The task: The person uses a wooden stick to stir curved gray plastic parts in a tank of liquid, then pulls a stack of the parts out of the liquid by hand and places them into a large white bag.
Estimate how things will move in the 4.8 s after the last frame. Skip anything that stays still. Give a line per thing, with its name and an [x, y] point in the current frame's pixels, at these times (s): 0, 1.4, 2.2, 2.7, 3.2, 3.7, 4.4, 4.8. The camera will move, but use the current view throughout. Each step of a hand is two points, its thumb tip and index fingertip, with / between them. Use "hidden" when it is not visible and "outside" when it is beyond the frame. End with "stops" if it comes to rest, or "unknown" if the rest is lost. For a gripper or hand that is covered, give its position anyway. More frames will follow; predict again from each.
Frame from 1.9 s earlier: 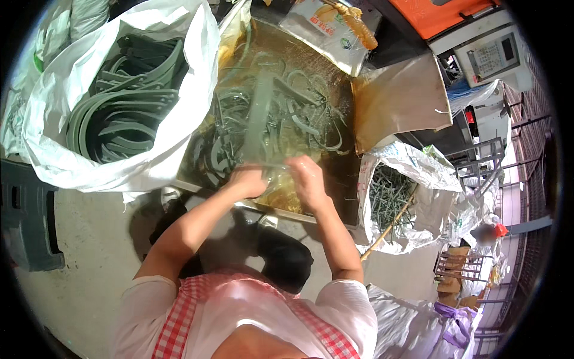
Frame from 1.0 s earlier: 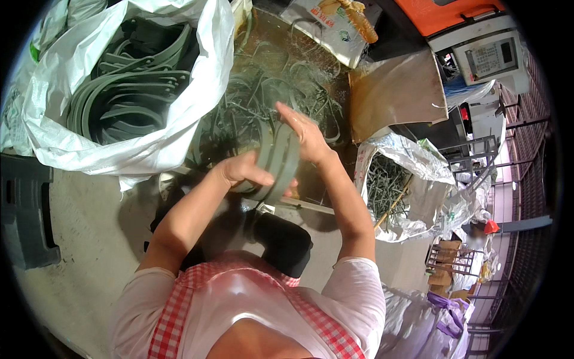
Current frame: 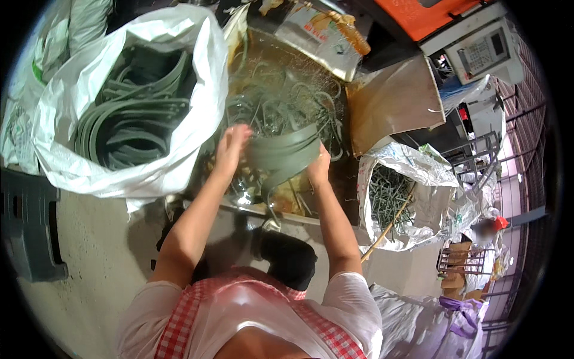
stack of curved gray plastic parts: [283, 151] [278, 129] [273, 99] [245, 90] [310, 185] [300, 161] [257, 149] [222, 165]
thin gray plastic sprue: hidden hidden hidden [317, 167] [332, 171] [356, 159] [353, 171] [324, 272]
left hand: [240, 129]/[247, 126] [280, 196]/[285, 199] [256, 159]/[250, 142] [239, 149]/[230, 132] [303, 218]/[309, 217] [285, 198]/[281, 200] [255, 174]/[266, 175] [251, 190]/[246, 185]
right hand: [306, 150]/[306, 136] [365, 164]/[369, 158] [319, 160]/[323, 147] [318, 167]/[309, 170] [329, 175]/[331, 180] [357, 164]/[363, 167] [356, 178]/[354, 183] [350, 230]/[345, 251]

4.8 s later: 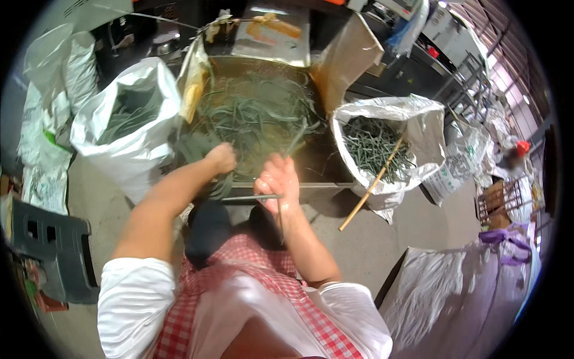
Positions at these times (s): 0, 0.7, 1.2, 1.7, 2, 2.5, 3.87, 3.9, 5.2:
stack of curved gray plastic parts: [205, 157] [260, 105] [105, 33] [156, 114] [123, 124] stops
long wooden stick: [374, 184] [374, 184] [374, 184] [374, 184] [378, 162] [394, 187] [322, 126] [321, 124] [310, 119]
left hand: [229, 167]/[226, 165] [221, 138]/[218, 114] [86, 60]/[83, 52] [134, 130]/[147, 106] [105, 91]/[110, 68] [240, 190]/[250, 180] [247, 197]/[250, 194] [247, 196]/[249, 194] [243, 196]/[244, 189]
right hand: [288, 152]/[284, 167] [270, 151]/[279, 128] [161, 87]/[190, 61] [206, 99]/[213, 94] [346, 169]/[362, 164] [382, 214]/[382, 211] [339, 170]/[338, 163] [337, 163]/[336, 156] [334, 151]/[331, 147]

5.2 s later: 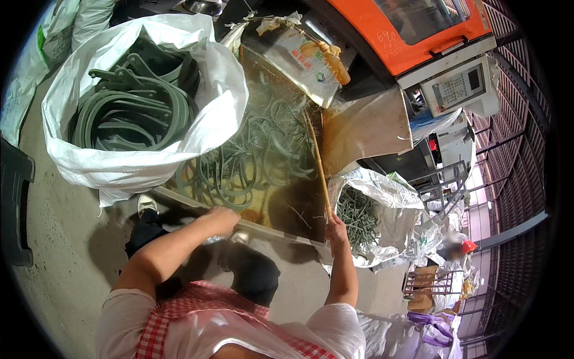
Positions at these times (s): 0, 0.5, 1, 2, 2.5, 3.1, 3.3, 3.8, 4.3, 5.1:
long wooden stick: [321, 175] [279, 134] [289, 166] [356, 220] [350, 243] [393, 261] [395, 243] [364, 235] [360, 278] [387, 282]
left hand: [230, 230]/[231, 221] [229, 229]/[232, 222] [233, 231]/[236, 222] [228, 238]/[234, 229] [231, 238]/[238, 229] [227, 239]/[235, 230] [228, 241]/[236, 231] [230, 239]/[237, 229] [230, 241]/[237, 232] [225, 241]/[232, 230]
right hand: [329, 217]/[327, 210] [305, 185]/[306, 176] [299, 219]/[302, 210] [370, 234]/[366, 224] [378, 269]/[371, 256] [430, 304]/[430, 290] [429, 281]/[426, 269] [384, 265]/[380, 252] [393, 307]/[389, 294] [447, 331]/[452, 321]

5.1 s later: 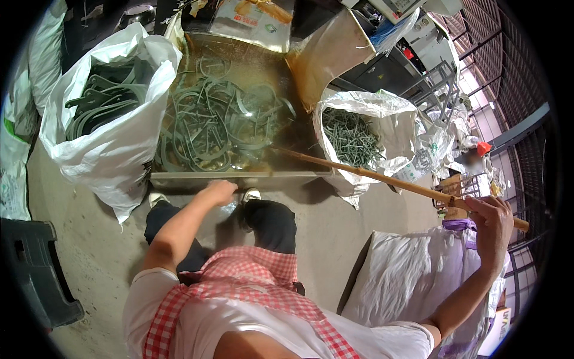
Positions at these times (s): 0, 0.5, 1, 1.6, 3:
long wooden stick: [395, 182] [413, 180] [376, 123] [367, 160] [292, 151]
right hand: [476, 214]/[476, 200] [498, 214]/[498, 203] [426, 151]/[419, 143] [402, 173]/[395, 162] [322, 199]/[322, 193]

